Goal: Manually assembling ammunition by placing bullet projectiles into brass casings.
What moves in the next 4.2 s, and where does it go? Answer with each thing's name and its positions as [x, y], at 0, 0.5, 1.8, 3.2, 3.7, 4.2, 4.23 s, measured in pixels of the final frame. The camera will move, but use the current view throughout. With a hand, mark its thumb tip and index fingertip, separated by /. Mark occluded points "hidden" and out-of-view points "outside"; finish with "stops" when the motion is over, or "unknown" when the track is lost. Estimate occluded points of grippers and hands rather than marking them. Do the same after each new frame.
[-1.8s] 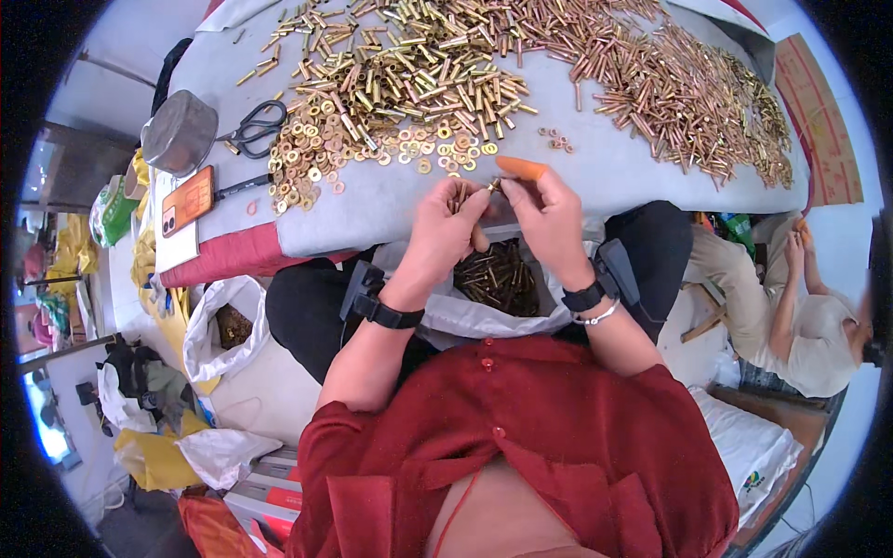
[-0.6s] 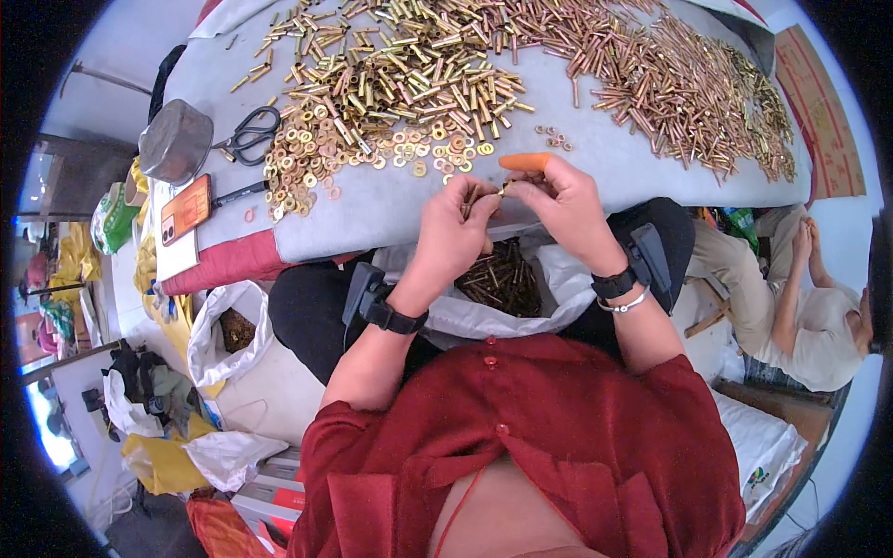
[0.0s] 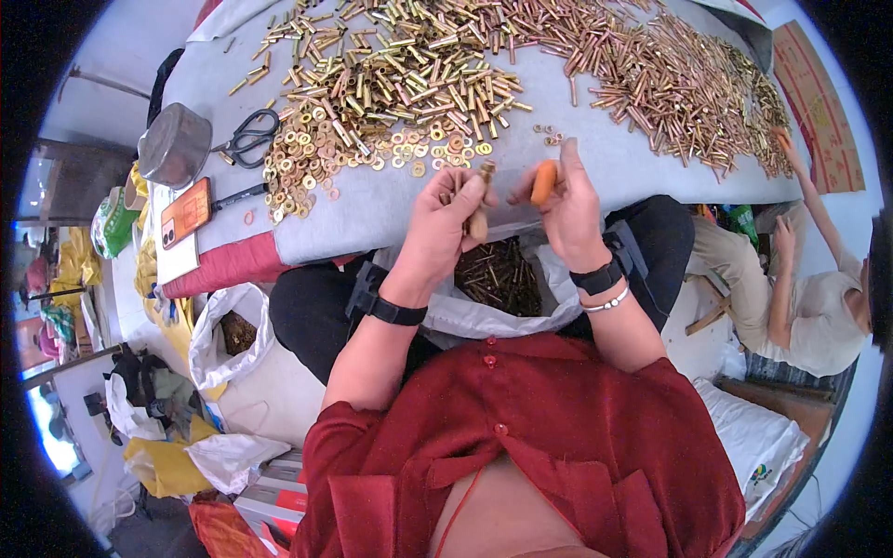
bunch of brass bolts: [449, 197] [453, 200] [448, 219] [442, 214] [473, 243] [461, 210] [457, 208]
left hand: [480, 182]/[483, 186] [478, 184]/[487, 190] [455, 186]/[475, 182] [442, 182]/[454, 164] [484, 213]/[499, 200] [466, 182]/[486, 181] [464, 181]/[483, 180]
right hand: [570, 149]/[515, 165] [538, 150]/[509, 167] [805, 411]/[781, 439] [794, 454]/[763, 503] [482, 260]/[464, 209] [501, 132]/[508, 115] [501, 131]/[507, 113]

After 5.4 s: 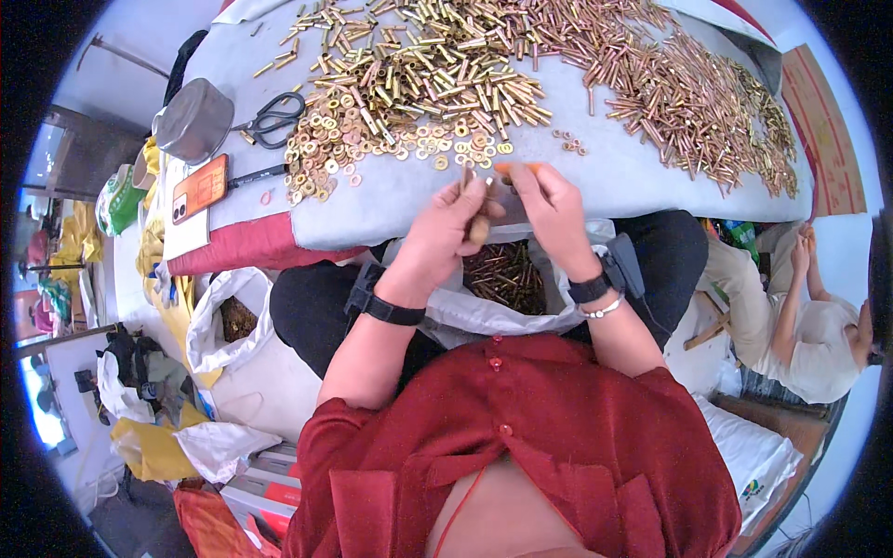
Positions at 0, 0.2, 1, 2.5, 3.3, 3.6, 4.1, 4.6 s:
bunch of brass bolts: [466, 183] [424, 168] [455, 175] [476, 178] [480, 174] [476, 172] [475, 173] [483, 179]
brass sleeve casing: [491, 181] [445, 163] [482, 176] [490, 179] [504, 181] stops
left hand: [475, 180]/[490, 196] [450, 165]/[464, 177] [476, 177]/[487, 181] [498, 186]/[498, 190] [497, 183]/[489, 182] [498, 179]/[496, 184] [496, 178]/[495, 185] [500, 185]/[489, 183]
right hand: [511, 178]/[506, 171] [477, 175]/[490, 171] [496, 168]/[500, 167] [529, 187]/[515, 174] [522, 177]/[516, 167] [521, 178]/[512, 164] [515, 179]/[508, 167] [517, 181]/[523, 180]

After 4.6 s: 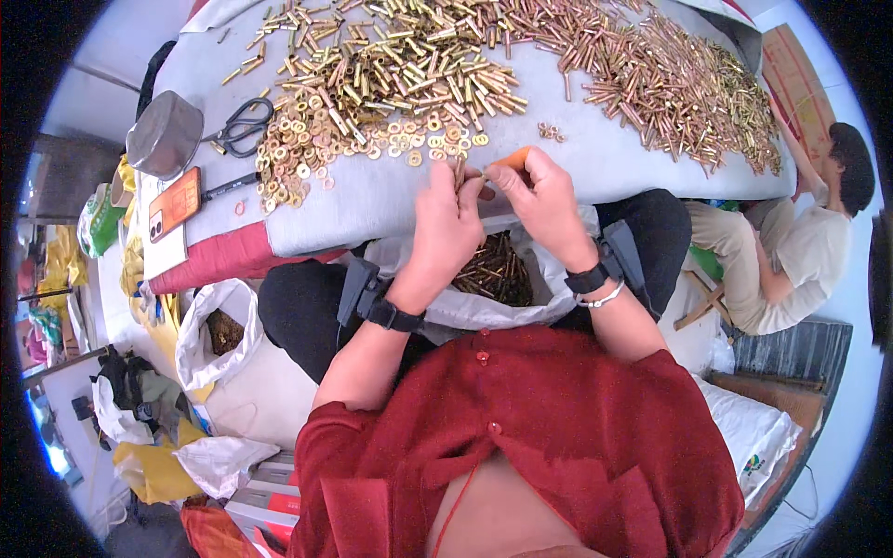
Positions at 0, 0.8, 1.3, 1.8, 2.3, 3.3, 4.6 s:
bunch of brass bolts: [459, 173] [455, 168] [450, 166] [481, 192] [463, 185] [433, 174] [445, 173]
brass sleeve casing: hidden hidden hidden hidden [485, 170] [460, 162] [476, 170]
left hand: [476, 178]/[466, 177] [471, 167]/[484, 168] [469, 167]/[483, 167] [497, 196]/[507, 204] [480, 187]/[484, 193] [455, 166]/[465, 175] [470, 175]/[472, 179]
right hand: [494, 173]/[500, 171] [561, 141]/[506, 145] [556, 139]/[505, 138] [517, 118]/[519, 103] [518, 170]/[506, 162] [502, 154]/[508, 148] [513, 158]/[518, 151]

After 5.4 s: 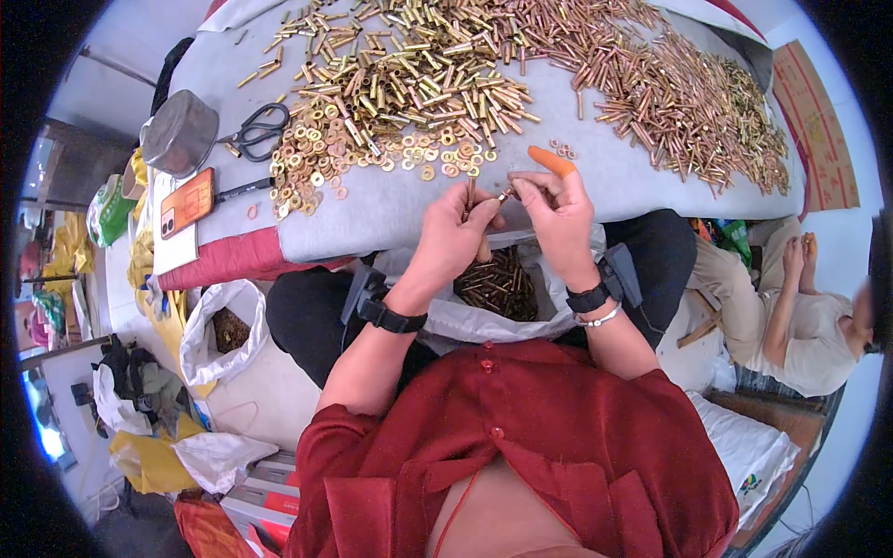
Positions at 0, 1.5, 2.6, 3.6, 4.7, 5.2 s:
brass sleeve casing: hidden hidden [501, 178] [496, 193] [484, 195] [488, 190]
left hand: [495, 202]/[492, 206] [484, 193]/[489, 196] [482, 197]/[492, 194] [479, 197]/[485, 198] [479, 189]/[486, 199] [481, 187]/[485, 195]
right hand: [524, 185]/[527, 166] [570, 161]/[507, 173] [529, 179]/[514, 164] [523, 192]/[514, 179] [495, 194]/[499, 185] [550, 151]/[554, 133]

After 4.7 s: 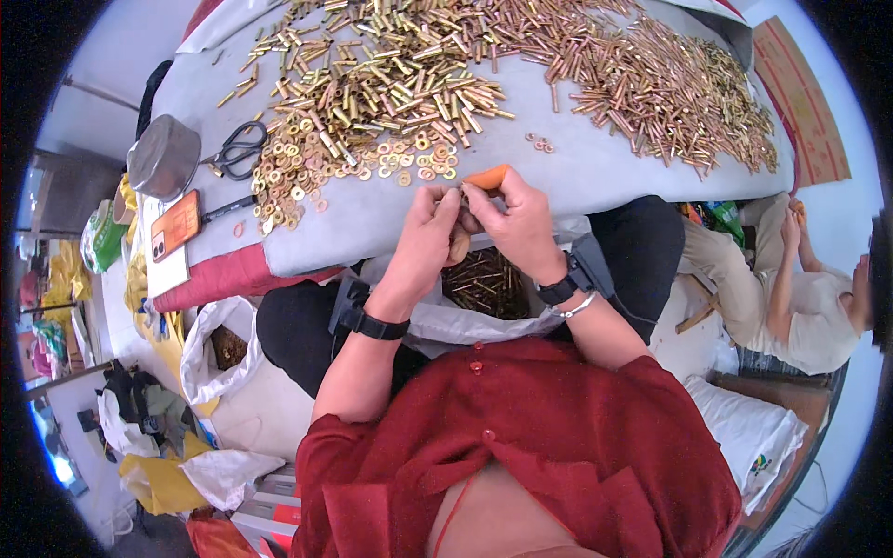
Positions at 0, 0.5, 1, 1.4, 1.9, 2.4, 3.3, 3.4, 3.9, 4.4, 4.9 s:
brass sleeve casing: [462, 197] [465, 191] [465, 193] [466, 192] [452, 181] hidden hidden hidden hidden hidden hidden
brass sleeve casing: hidden hidden hidden hidden hidden hidden [459, 222] [465, 212] [472, 158] [503, 184] [532, 267]
single brass bolt: hidden hidden hidden hidden hidden hidden hidden hidden [425, 179] [550, 342] hidden
left hand: [456, 191]/[465, 200] [457, 189]/[463, 196] [458, 191]/[462, 198] [461, 198]/[453, 197] [444, 185]/[448, 192] [490, 230]/[488, 234] [448, 195]/[473, 185] [450, 195]/[478, 187] [417, 176]/[437, 170] [562, 364]/[576, 363] unknown
right hand: [471, 195]/[476, 185] [526, 147]/[528, 129] [484, 188]/[472, 179] [482, 191]/[475, 181] [538, 153]/[479, 172] [485, 158]/[487, 169] [474, 233]/[459, 215] [481, 224]/[465, 207] [490, 168]/[485, 156] [523, 192]/[517, 178] [546, 278]/[543, 262]

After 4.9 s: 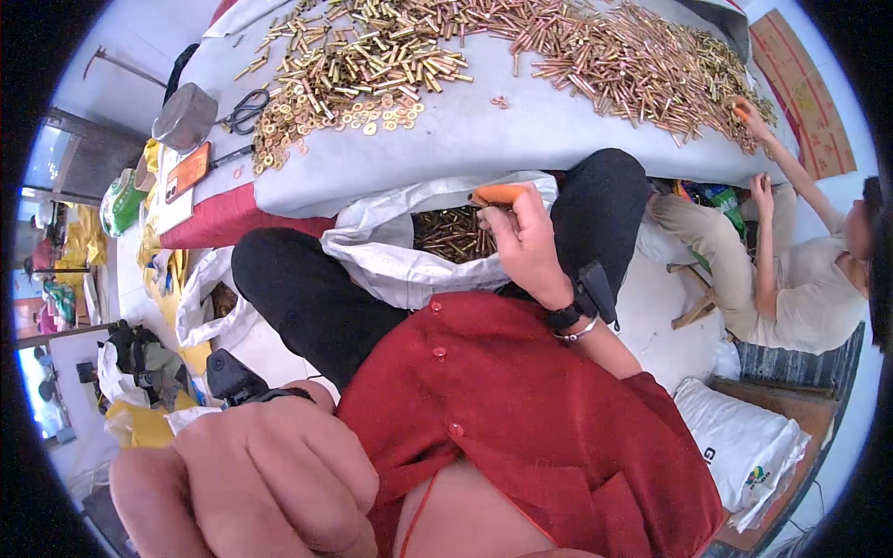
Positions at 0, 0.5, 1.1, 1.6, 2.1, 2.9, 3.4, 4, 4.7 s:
brass sleeve casing: [477, 202] [487, 207] [497, 212] [481, 199] [462, 183] [444, 189] [441, 182] hidden hidden
single brass bolt: hidden hidden hidden [511, 209] [443, 205] [434, 197] [435, 192] [420, 170] [395, 175]
right hand: [492, 214]/[487, 198] [507, 223]/[504, 211] [506, 224]/[501, 212] [516, 222]/[510, 208] [488, 185]/[475, 171] [475, 183]/[468, 175] [472, 182]/[454, 172] [479, 161]/[483, 128] [770, 434]/[788, 363]

